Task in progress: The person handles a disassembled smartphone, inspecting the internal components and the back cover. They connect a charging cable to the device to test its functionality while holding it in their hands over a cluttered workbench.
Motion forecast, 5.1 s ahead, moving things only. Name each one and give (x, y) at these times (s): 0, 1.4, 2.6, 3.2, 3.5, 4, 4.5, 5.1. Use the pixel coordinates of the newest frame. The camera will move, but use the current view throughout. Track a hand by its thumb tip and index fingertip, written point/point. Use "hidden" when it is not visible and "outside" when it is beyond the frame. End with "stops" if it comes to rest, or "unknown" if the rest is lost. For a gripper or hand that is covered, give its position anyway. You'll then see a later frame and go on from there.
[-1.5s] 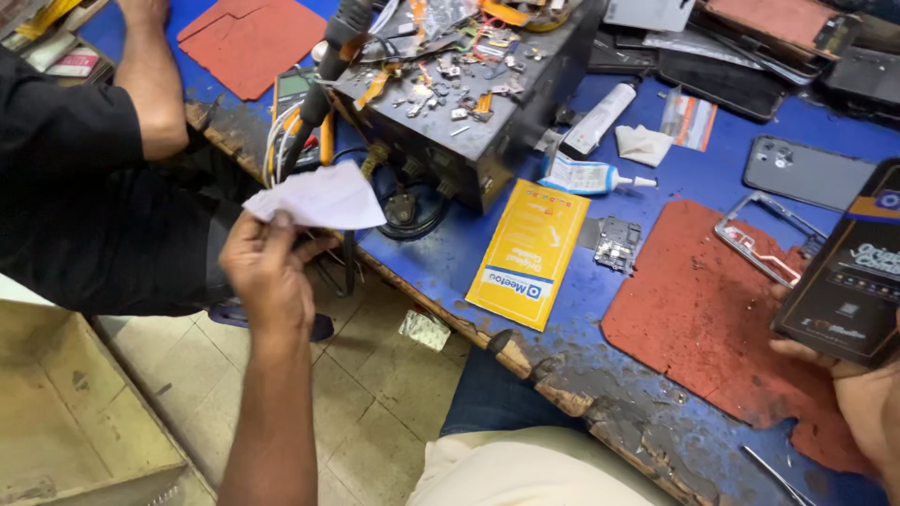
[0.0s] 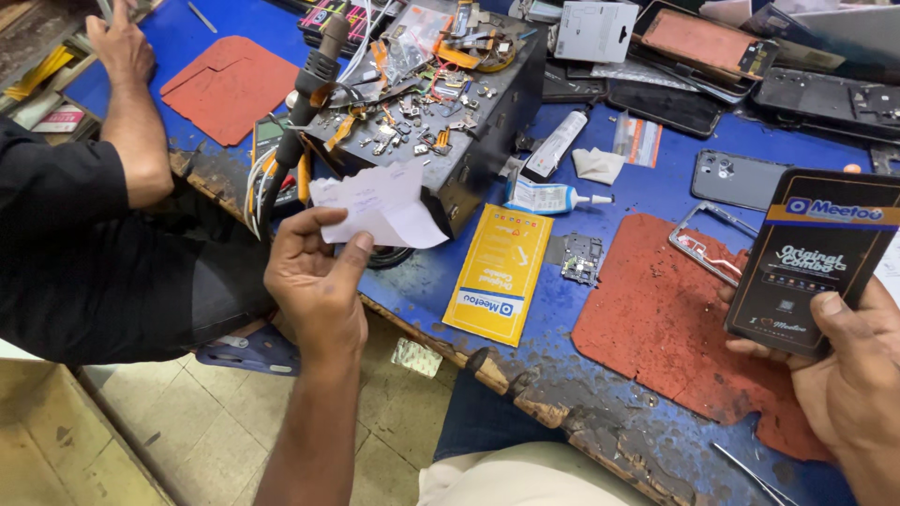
white paper note: (377, 205) (595, 123) outside outside outside outside (746, 39) (723, 21)
opened smartphone with Meetoo screen film: (811, 261) (828, 257) outside outside outside outside outside outside
left hand: (370, 235)/(337, 212) (561, 115)/(548, 53) outside outside outside (710, 3)/outside (729, 26)/(731, 26) (815, 149)/(828, 163)
right hand: (821, 293)/(796, 248) (834, 289)/(810, 257) outside outside outside outside outside outside

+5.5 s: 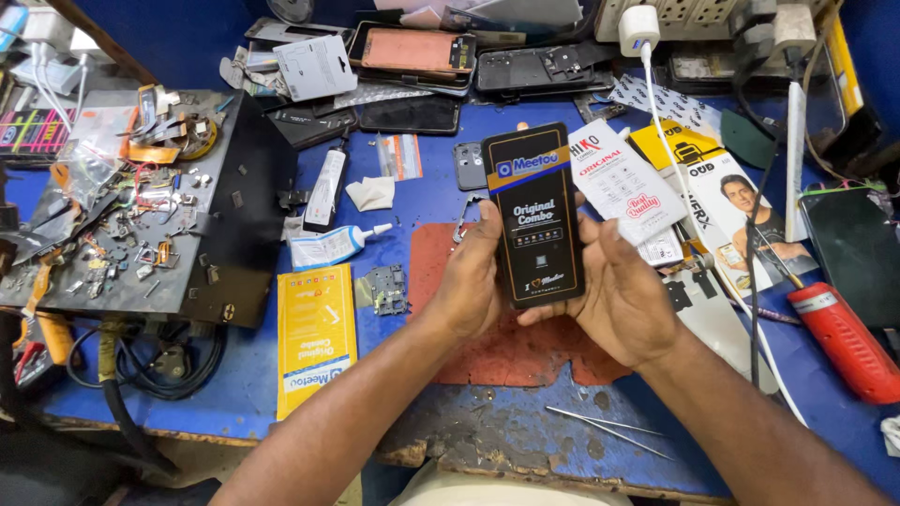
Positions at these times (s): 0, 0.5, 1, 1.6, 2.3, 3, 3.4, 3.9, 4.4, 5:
opened smartphone with Meetoo screen film: (534, 215) (498, 222) (523, 246) (536, 258) (535, 262) (536, 253) (530, 251) (531, 246) (520, 231) (554, 230)
left hand: (477, 199)/(568, 201) (445, 195)/(540, 201) (466, 213)/(563, 230) (486, 221)/(572, 252) (485, 223)/(572, 264) (482, 223)/(567, 247) (475, 222)/(561, 245) (475, 224)/(560, 246) (481, 221)/(545, 215) (567, 285)/(549, 204)
right hand: (619, 220)/(536, 215) (594, 225)/(575, 222) (592, 241)/(576, 240) (593, 254)/(589, 259) (582, 260)/(594, 273) (589, 256)/(577, 254) (585, 253)/(573, 252) (586, 250)/(575, 247) (586, 247)/(574, 232) (585, 282)/(566, 221)

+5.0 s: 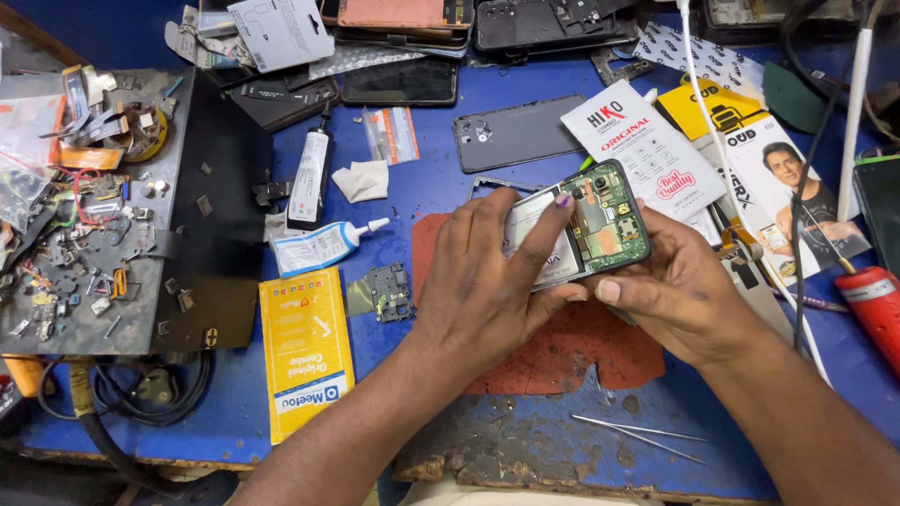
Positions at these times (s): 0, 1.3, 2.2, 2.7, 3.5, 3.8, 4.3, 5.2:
opened smartphone with Meetoo screen film: (570, 228) (549, 262) (541, 267) (543, 270) (567, 268) (567, 267) (556, 266) (556, 268)
left hand: (585, 294)/(564, 202) (483, 218)/(593, 250) (482, 222)/(585, 257) (480, 224)/(582, 259) (503, 221)/(605, 254) (502, 220)/(595, 264) (486, 222)/(590, 253) (487, 225)/(587, 260)
right hand: (607, 289)/(582, 211) (626, 265)/(608, 267) (605, 287)/(603, 294) (604, 287)/(607, 292) (627, 280)/(627, 280) (625, 281)/(626, 277) (615, 277)/(615, 275) (611, 278)/(612, 273)

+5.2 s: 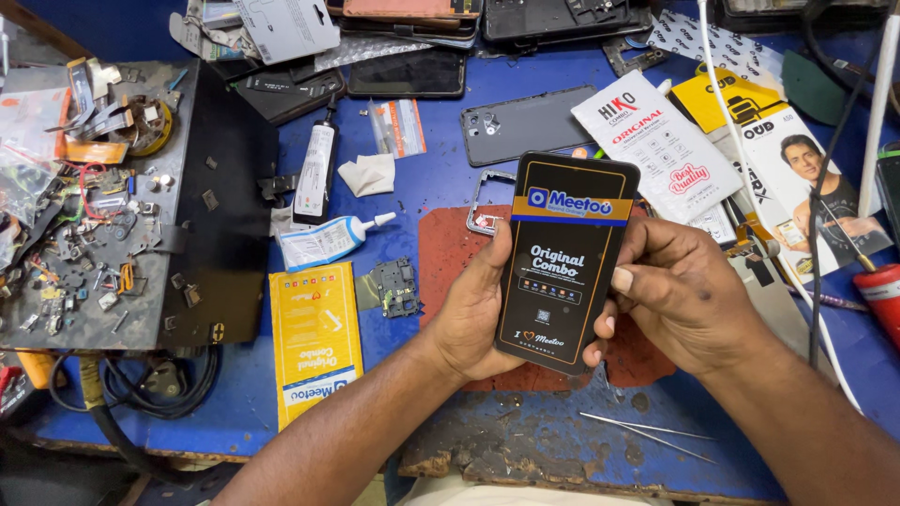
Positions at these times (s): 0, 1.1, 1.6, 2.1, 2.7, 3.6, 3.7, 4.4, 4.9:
opened smartphone with Meetoo screen film: (564, 263) (562, 267) (566, 266) (567, 266) (566, 265) (554, 246) (554, 247) (569, 255) (586, 237)
left hand: (493, 218)/(597, 255) (494, 222)/(604, 255) (494, 222)/(603, 256) (495, 224)/(604, 258) (495, 223)/(604, 254) (488, 219)/(592, 228) (486, 217)/(589, 230) (505, 231)/(588, 250) (578, 282)/(583, 241)
right hand: (621, 274)/(622, 269) (626, 277)/(621, 280) (625, 277)/(626, 276) (627, 277)/(624, 276) (626, 276)/(626, 275) (614, 255)/(603, 256) (614, 256)/(603, 257) (588, 282)/(594, 268) (608, 263)/(607, 245)

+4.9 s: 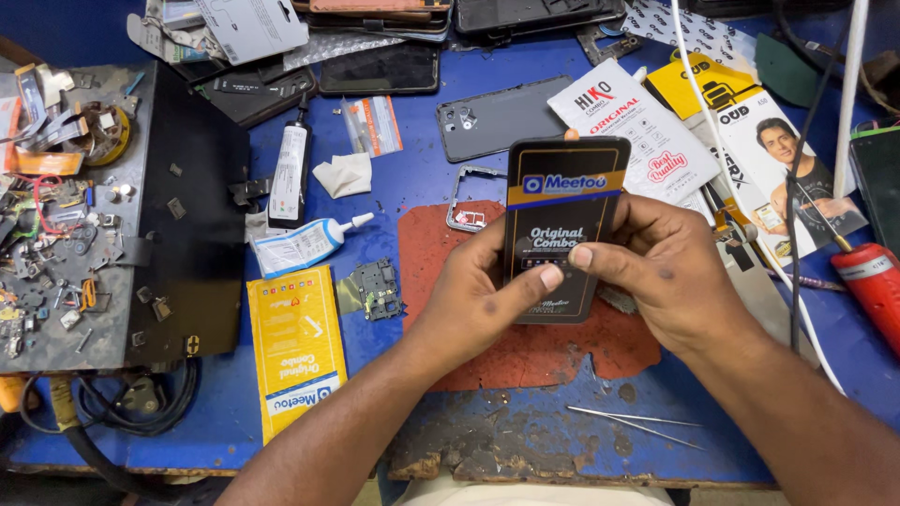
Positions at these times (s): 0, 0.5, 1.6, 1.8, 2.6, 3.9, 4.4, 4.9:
opened smartphone with Meetoo screen film: (560, 229) (562, 230) (515, 193) (504, 189) (509, 188) (492, 277) (489, 287) (487, 288)
left hand: (553, 274)/(557, 234) (558, 284)/(559, 246) (532, 250)/(527, 211) (525, 240)/(514, 203) (532, 250)/(520, 214) (521, 256)/(531, 224) (520, 280)/(523, 230) (532, 292)/(514, 241)
right hand: (582, 254)/(581, 236) (585, 250)/(585, 235) (565, 259)/(558, 227) (559, 266)/(553, 234) (565, 264)/(562, 233) (558, 304)/(567, 286) (555, 307)/(563, 300) (554, 307)/(559, 295)

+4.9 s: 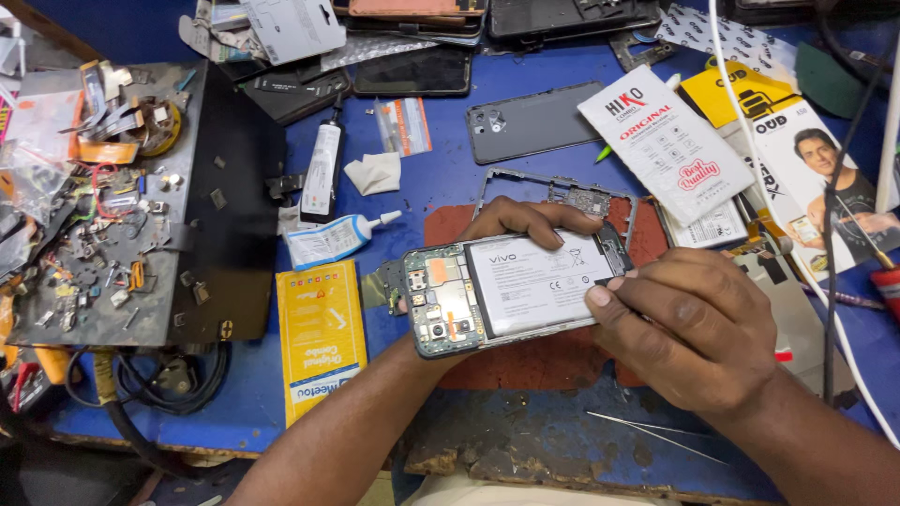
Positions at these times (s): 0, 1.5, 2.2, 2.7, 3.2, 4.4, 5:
opened smartphone with Meetoo screen film: (517, 288) (578, 265) (573, 266) (575, 268) (576, 258) (544, 252) (385, 170)
left hand: (563, 294)/(546, 243) (530, 257)/(506, 233) (521, 254)/(510, 237) (535, 269)/(513, 246) (542, 275)/(518, 252) (600, 316)/(558, 200) (439, 184)/(385, 133)
right hand: (584, 310)/(591, 298) (628, 263)/(650, 257) (620, 273)/(640, 263) (624, 274)/(643, 254) (628, 278)/(647, 245) (591, 293)/(605, 262) (577, 321)/(540, 283)

